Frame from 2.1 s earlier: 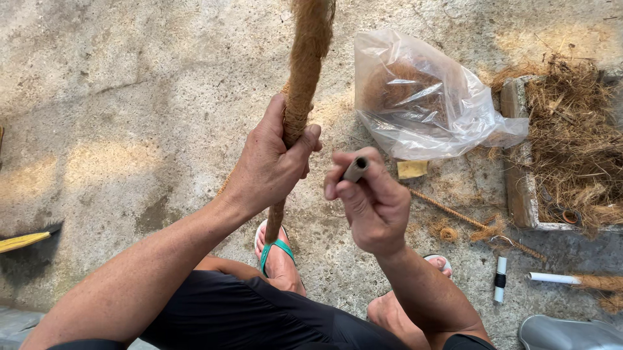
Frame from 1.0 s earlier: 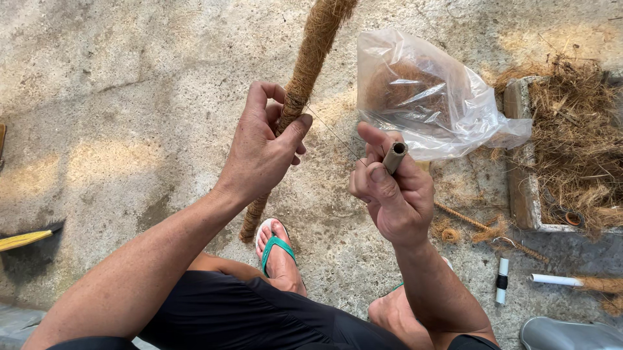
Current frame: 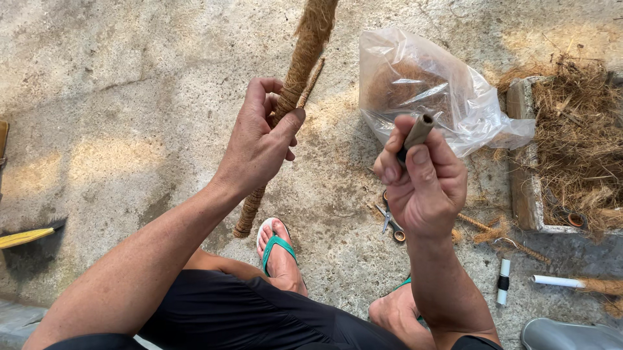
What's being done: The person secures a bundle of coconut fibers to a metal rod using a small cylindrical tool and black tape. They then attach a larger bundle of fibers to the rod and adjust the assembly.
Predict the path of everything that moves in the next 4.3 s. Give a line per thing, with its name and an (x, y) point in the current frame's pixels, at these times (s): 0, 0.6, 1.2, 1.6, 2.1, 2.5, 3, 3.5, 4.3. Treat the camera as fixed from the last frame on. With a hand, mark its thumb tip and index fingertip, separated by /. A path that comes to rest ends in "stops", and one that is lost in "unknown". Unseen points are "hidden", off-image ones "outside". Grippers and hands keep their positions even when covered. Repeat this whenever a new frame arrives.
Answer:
coconut fiber wrapped gray pole: (288, 103) (301, 105) (294, 105) (294, 105) (304, 103) (306, 105) (307, 109) (254, 98) (267, 95)
gray tube spool with black thread: (415, 139) (430, 123) (392, 161) (342, 194) (429, 125) (427, 127) (322, 203) (376, 179) (423, 125)
left hand: (301, 110)/(290, 91) (304, 112)/(308, 123) (307, 115)/(295, 98) (305, 115)/(294, 89) (299, 110)/(312, 117) (308, 113)/(318, 107) (313, 121)/(307, 93) (279, 97)/(272, 91) (284, 97)/(271, 84)
right hand: (421, 155)/(408, 126) (431, 126)/(436, 98) (394, 179)/(380, 146) (340, 211)/(328, 183) (419, 123)/(430, 101) (415, 133)/(414, 114) (301, 205)/(301, 187) (357, 183)/(352, 172) (425, 136)/(419, 111)

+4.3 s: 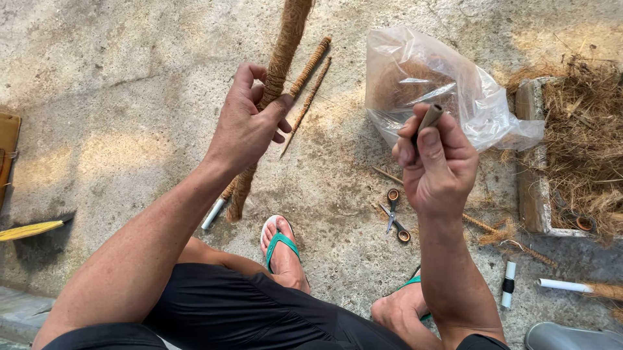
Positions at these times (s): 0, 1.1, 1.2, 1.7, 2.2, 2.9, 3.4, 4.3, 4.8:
coconut fiber wrapped gray pole: (272, 93) (290, 99) (290, 99) (276, 95) (291, 93) (264, 91) (263, 85) stops
gray tube spool with black thread: (426, 124) (428, 126) (421, 128) (431, 140) (431, 120) (429, 132) (418, 139) (436, 133) (448, 122)
left hand: (288, 96)/(276, 82) (302, 109)/(281, 98) (305, 109)/(282, 94) (289, 102)/(277, 86) (298, 106)/(299, 103) (283, 94)/(277, 94) (278, 83)/(267, 80) (271, 85)/(261, 74) (270, 95)/(273, 83)
right hand: (429, 136)/(423, 111) (430, 129)/(437, 105) (422, 141)/(420, 114) (423, 149)/(427, 126) (437, 121)/(433, 98) (413, 141)/(428, 116) (417, 149)/(408, 124) (437, 143)/(427, 120) (443, 126)/(455, 102)

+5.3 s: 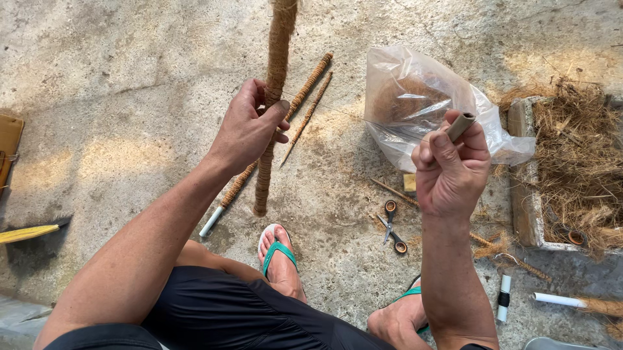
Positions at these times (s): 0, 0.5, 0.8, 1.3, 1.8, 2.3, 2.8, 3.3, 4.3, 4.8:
coconut fiber wrapped gray pole: (274, 95) (268, 94) (278, 93) (271, 95) (271, 93) (269, 90) (276, 87) (258, 88) (251, 84) (244, 89)
gray tube spool with black thread: (452, 134) (451, 131) (446, 132) (446, 139) (446, 138) (475, 143) (476, 132) (452, 133) (449, 140) (449, 133)
left hand: (285, 102)/(276, 98) (284, 108)/(275, 100) (277, 101)/(290, 101) (283, 105)/(270, 87) (286, 102)/(277, 88) (283, 100)/(279, 94) (283, 100)/(292, 96) (275, 92)/(266, 87) (256, 97)/(260, 91) (257, 96)/(238, 82)
right hand: (440, 137)/(447, 121) (443, 142)/(454, 111) (452, 132)/(458, 109) (432, 151)/(447, 126) (444, 149)/(442, 128) (463, 151)/(464, 131) (471, 119)/(464, 106) (440, 131)/(457, 116) (445, 131)/(453, 112) (446, 146)/(446, 116)

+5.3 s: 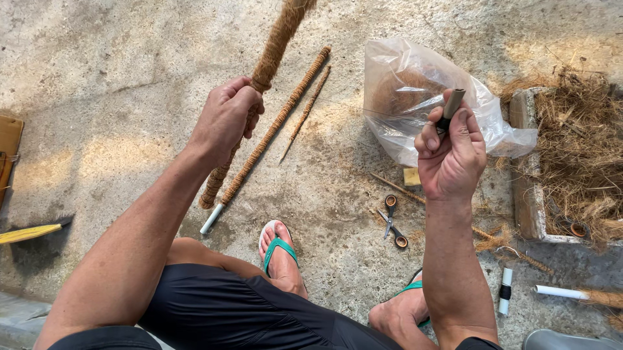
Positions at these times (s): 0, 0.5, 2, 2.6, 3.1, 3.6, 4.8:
coconut fiber wrapped gray pole: (258, 86) (242, 81) (282, 96) (302, 103) (322, 106) (333, 107) (344, 112)
gray tube spool with black thread: (447, 116) (439, 113) (401, 128) (387, 128) (388, 116) (383, 118) (355, 131)
left hand: (257, 97)/(262, 104) (256, 87)/(238, 72) (290, 108)/(282, 92) (310, 118)/(302, 99) (330, 118)/(322, 100) (339, 121)/(332, 96) (339, 130)/(342, 108)
right hand: (462, 116)/(453, 98) (450, 118)/(442, 93) (405, 126)/(409, 101) (401, 125)/(395, 98) (399, 115)/(389, 94) (390, 113)/(389, 91) (348, 138)/(338, 127)

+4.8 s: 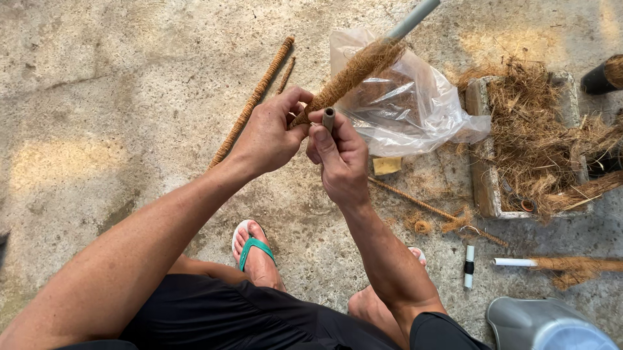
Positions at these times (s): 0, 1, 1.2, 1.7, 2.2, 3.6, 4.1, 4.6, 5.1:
coconut fiber wrapped gray pole: (313, 105) (273, 97) (273, 99) (268, 92) (275, 96) (314, 120) (320, 119) (322, 121) (322, 115)
gray tube spool with black thread: (327, 124) (404, 134) (431, 109) (398, 111) (371, 119) (361, 136) (364, 129) (380, 128) (384, 135)
left hand: (309, 123)/(310, 101) (278, 106)/(275, 78) (270, 118)/(276, 102) (273, 98)/(277, 102) (279, 99)/(285, 103) (305, 124)/(323, 122) (312, 126)/(331, 113) (312, 131)/(329, 120) (322, 124)/(331, 122)
right hand: (321, 133)/(310, 120) (400, 149)/(384, 134) (430, 113)/(426, 94) (407, 113)/(409, 86) (381, 124)/(380, 97) (331, 127)/(335, 120) (335, 127)/(337, 121) (351, 133)/(350, 126) (354, 134)/(361, 119)

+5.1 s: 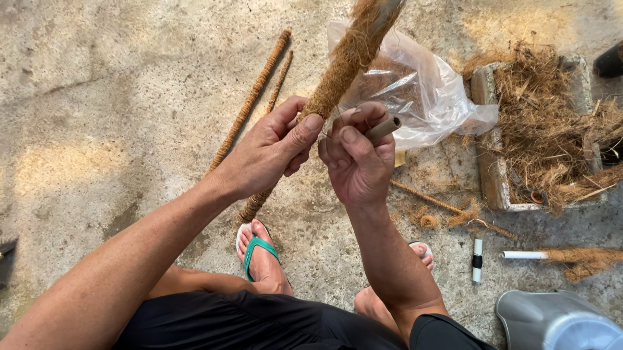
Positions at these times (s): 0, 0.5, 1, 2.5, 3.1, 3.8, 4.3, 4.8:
coconut fiber wrapped gray pole: (314, 112) (307, 107) (304, 110) (256, 107) (269, 111) (302, 116) (307, 130) (292, 126)
gray tube spool with black thread: (381, 130) (350, 148) (334, 153) (522, 140) (439, 99) (342, 132) (341, 129) (342, 147)
left hand: (315, 122)/(326, 119) (305, 112)/(312, 124) (312, 118)/(308, 111) (252, 79)/(265, 91) (276, 98)/(279, 92) (297, 114)/(308, 115) (319, 161)/(321, 115) (321, 143)/(311, 105)
right hand: (349, 130)/(355, 114) (318, 146)/(319, 145) (304, 147)/(297, 138) (558, 120)/(529, 126) (429, 112)/(437, 78) (332, 137)/(326, 121) (338, 136)/(335, 101) (324, 156)/(336, 119)

